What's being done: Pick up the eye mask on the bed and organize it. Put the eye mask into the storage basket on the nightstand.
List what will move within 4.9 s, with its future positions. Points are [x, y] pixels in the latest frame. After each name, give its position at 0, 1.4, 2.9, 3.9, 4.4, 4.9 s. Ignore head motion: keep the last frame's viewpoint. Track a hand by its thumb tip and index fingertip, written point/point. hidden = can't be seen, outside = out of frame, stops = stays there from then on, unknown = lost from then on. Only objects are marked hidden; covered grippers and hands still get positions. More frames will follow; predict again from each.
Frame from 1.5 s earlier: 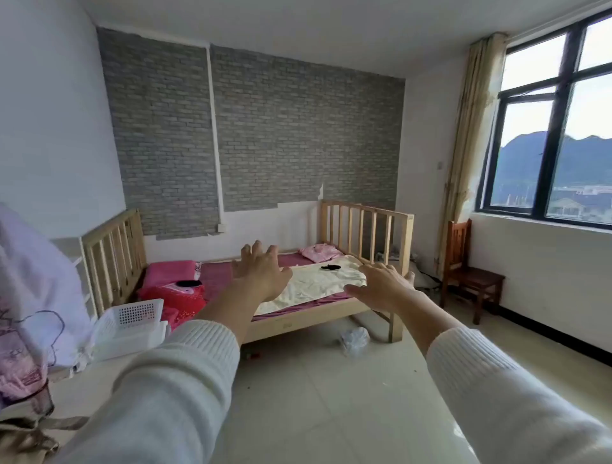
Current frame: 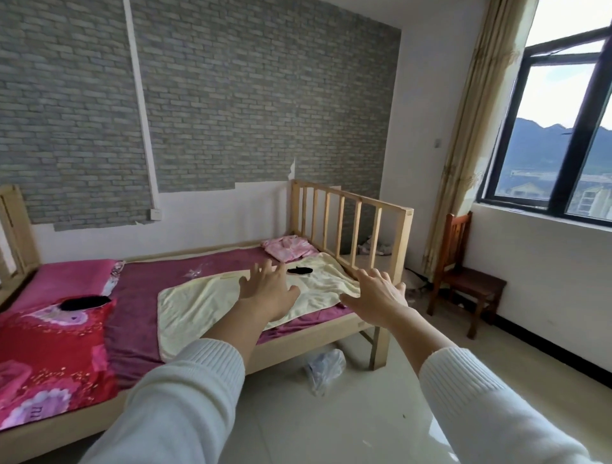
pink and black eye mask: [300, 271] [300, 271] [297, 240] [296, 231] [285, 221] [280, 220]
left hand: [297, 286]/[283, 266] [302, 244]/[299, 245] [294, 242]/[297, 236] [292, 235]/[291, 235] [275, 231]/[279, 227] [276, 224]/[276, 222]
right hand: [338, 294]/[352, 269] [316, 249]/[319, 247] [300, 243]/[299, 244] [306, 220]/[304, 219] [295, 205]/[291, 210] [283, 224]/[283, 221]

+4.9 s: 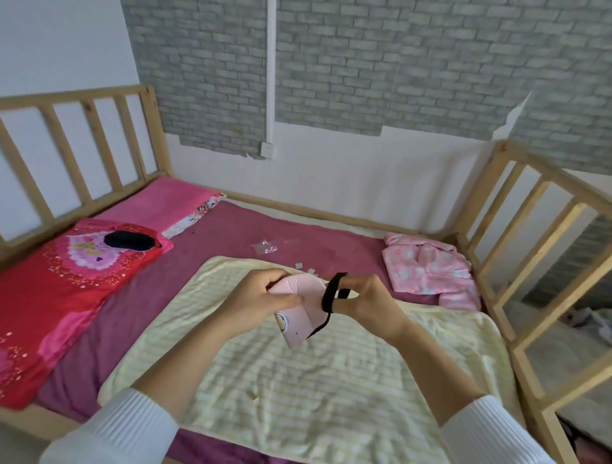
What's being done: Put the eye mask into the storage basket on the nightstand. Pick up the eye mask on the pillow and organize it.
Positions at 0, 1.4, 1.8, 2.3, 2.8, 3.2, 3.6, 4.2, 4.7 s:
pink and black eye mask: [302, 306] outside outside outside outside outside stops
left hand: [300, 300]/[302, 294] outside outside outside outside outside outside [82, 248]/[88, 237] [95, 263]/[101, 255]
right hand: [322, 308]/[321, 305] outside outside outside outside outside outside [121, 247]/[121, 248] [145, 247]/[145, 247]

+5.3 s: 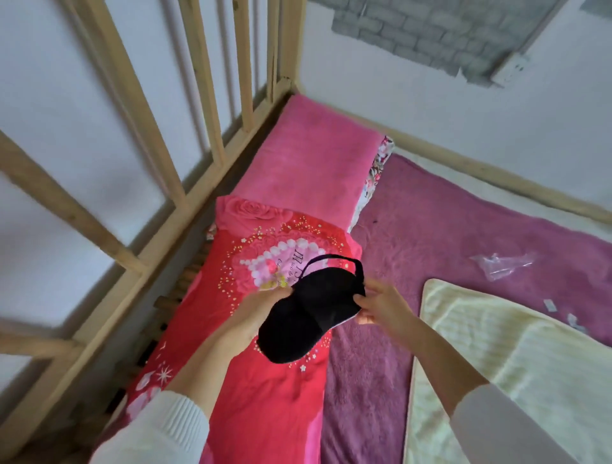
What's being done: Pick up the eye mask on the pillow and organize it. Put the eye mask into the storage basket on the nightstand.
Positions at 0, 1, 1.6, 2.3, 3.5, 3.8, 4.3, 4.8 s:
purple and black eye mask: [310, 313] outside hidden hidden hidden hidden hidden outside
left hand: [295, 291]/[298, 294] outside unknown
right hand: [355, 301]/[345, 290] outside unknown

